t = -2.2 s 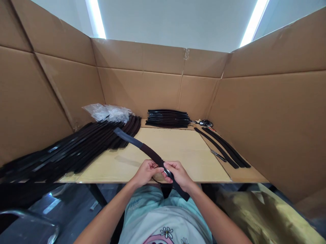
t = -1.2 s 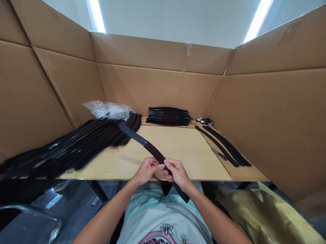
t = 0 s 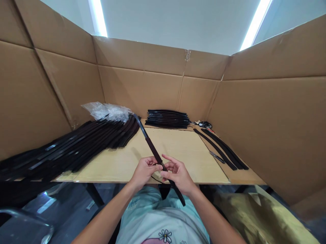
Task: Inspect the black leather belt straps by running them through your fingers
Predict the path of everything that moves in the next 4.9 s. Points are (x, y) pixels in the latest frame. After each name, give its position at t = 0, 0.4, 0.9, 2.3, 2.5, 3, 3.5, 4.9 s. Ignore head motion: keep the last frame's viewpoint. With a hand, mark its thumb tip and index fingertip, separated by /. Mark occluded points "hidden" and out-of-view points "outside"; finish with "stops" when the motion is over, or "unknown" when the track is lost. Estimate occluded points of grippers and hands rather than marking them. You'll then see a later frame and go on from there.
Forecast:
curved black strap with brown cord wrapping: (158, 157) (161, 160) (158, 158) (152, 161) (161, 156) (156, 149) (155, 151) (155, 147)
left hand: (165, 166)/(161, 165) (164, 167)/(157, 170) (161, 169)/(156, 171) (160, 168)/(158, 169) (162, 166)/(157, 170) (163, 161)/(157, 169) (166, 166)/(158, 166) (164, 164)/(155, 166)
right hand: (161, 173)/(160, 157) (158, 182)/(166, 171) (162, 170)/(166, 169) (161, 180)/(161, 177) (165, 169)/(166, 169) (165, 167)/(164, 167) (160, 173)/(160, 165) (164, 171)/(166, 164)

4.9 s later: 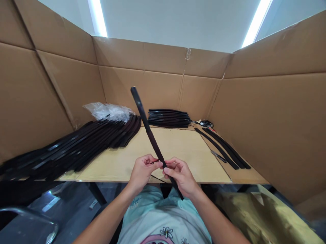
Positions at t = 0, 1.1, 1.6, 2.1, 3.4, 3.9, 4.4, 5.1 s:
curved black strap with brown cord wrapping: (155, 146) (163, 155) (159, 149) (163, 154) (158, 151) (160, 154) (158, 146) (156, 149)
right hand: (165, 171)/(167, 163) (162, 174)/(169, 168) (163, 173)/(163, 161) (169, 164)/(171, 168) (166, 167)/(167, 170) (161, 176)/(163, 169) (167, 169)/(167, 164) (169, 166)/(166, 165)

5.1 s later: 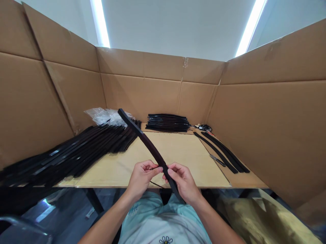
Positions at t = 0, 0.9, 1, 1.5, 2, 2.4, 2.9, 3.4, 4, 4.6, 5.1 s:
curved black strap with brown cord wrapping: (155, 153) (159, 149) (157, 147) (153, 154) (152, 153) (153, 154) (152, 152) (163, 162) (161, 155) (150, 152) (154, 153)
left hand: (165, 170)/(158, 172) (165, 170)/(159, 170) (167, 175)/(160, 169) (168, 178)/(165, 174) (168, 174)/(169, 175) (170, 176)/(172, 171) (165, 171)/(160, 173) (167, 179)/(163, 176) (166, 175)/(161, 175) (167, 177)/(163, 172) (166, 174)/(161, 177)
right hand: (168, 170)/(165, 169) (168, 172)/(167, 169) (166, 175)/(165, 164) (161, 186)/(162, 168) (170, 169)/(165, 179) (169, 169)/(161, 174) (168, 173)/(161, 169) (161, 192)/(157, 172) (169, 169)/(165, 180) (162, 185)/(161, 161) (168, 170)/(161, 176)

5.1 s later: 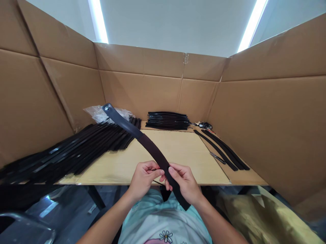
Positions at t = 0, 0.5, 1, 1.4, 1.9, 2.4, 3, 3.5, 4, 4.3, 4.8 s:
curved black strap with brown cord wrapping: (154, 151) (157, 151) (158, 157) (160, 151) (162, 151) (152, 150) (155, 151) (159, 154) (152, 143) (154, 147) (154, 153)
left hand: (166, 171)/(161, 175) (166, 167)/(162, 174) (167, 176)/(165, 171) (165, 170)/(160, 175) (166, 166)/(159, 174) (169, 177)/(167, 172) (163, 165)/(158, 173) (166, 172)/(157, 174) (166, 170)/(160, 167) (165, 169)/(157, 174) (166, 169)/(159, 168)
right hand: (168, 168)/(161, 174) (170, 166)/(163, 173) (161, 187)/(158, 168) (167, 171)/(161, 177) (169, 166)/(162, 173) (161, 183)/(157, 166) (168, 170)/(162, 160) (161, 183)/(163, 173) (165, 172)/(163, 160) (162, 175)/(163, 172) (163, 174)/(163, 164)

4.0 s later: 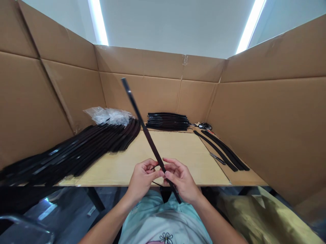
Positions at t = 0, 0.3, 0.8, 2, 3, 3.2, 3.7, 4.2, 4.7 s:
curved black strap with brown cord wrapping: (152, 144) (154, 148) (154, 154) (153, 146) (159, 153) (159, 153) (157, 153) (160, 155) (153, 147)
left hand: (166, 171)/(160, 168) (165, 170)/(157, 175) (166, 171)/(159, 169) (167, 171)/(159, 172) (167, 169)/(161, 175) (168, 171)/(161, 176) (165, 167)/(157, 173) stops
right hand: (165, 173)/(163, 161) (162, 176)/(163, 173) (163, 175)/(162, 165) (161, 179)/(162, 167) (171, 163)/(170, 172) (170, 164)/(171, 171) (166, 171)/(168, 168) (165, 175)/(169, 172) (161, 181)/(162, 172)

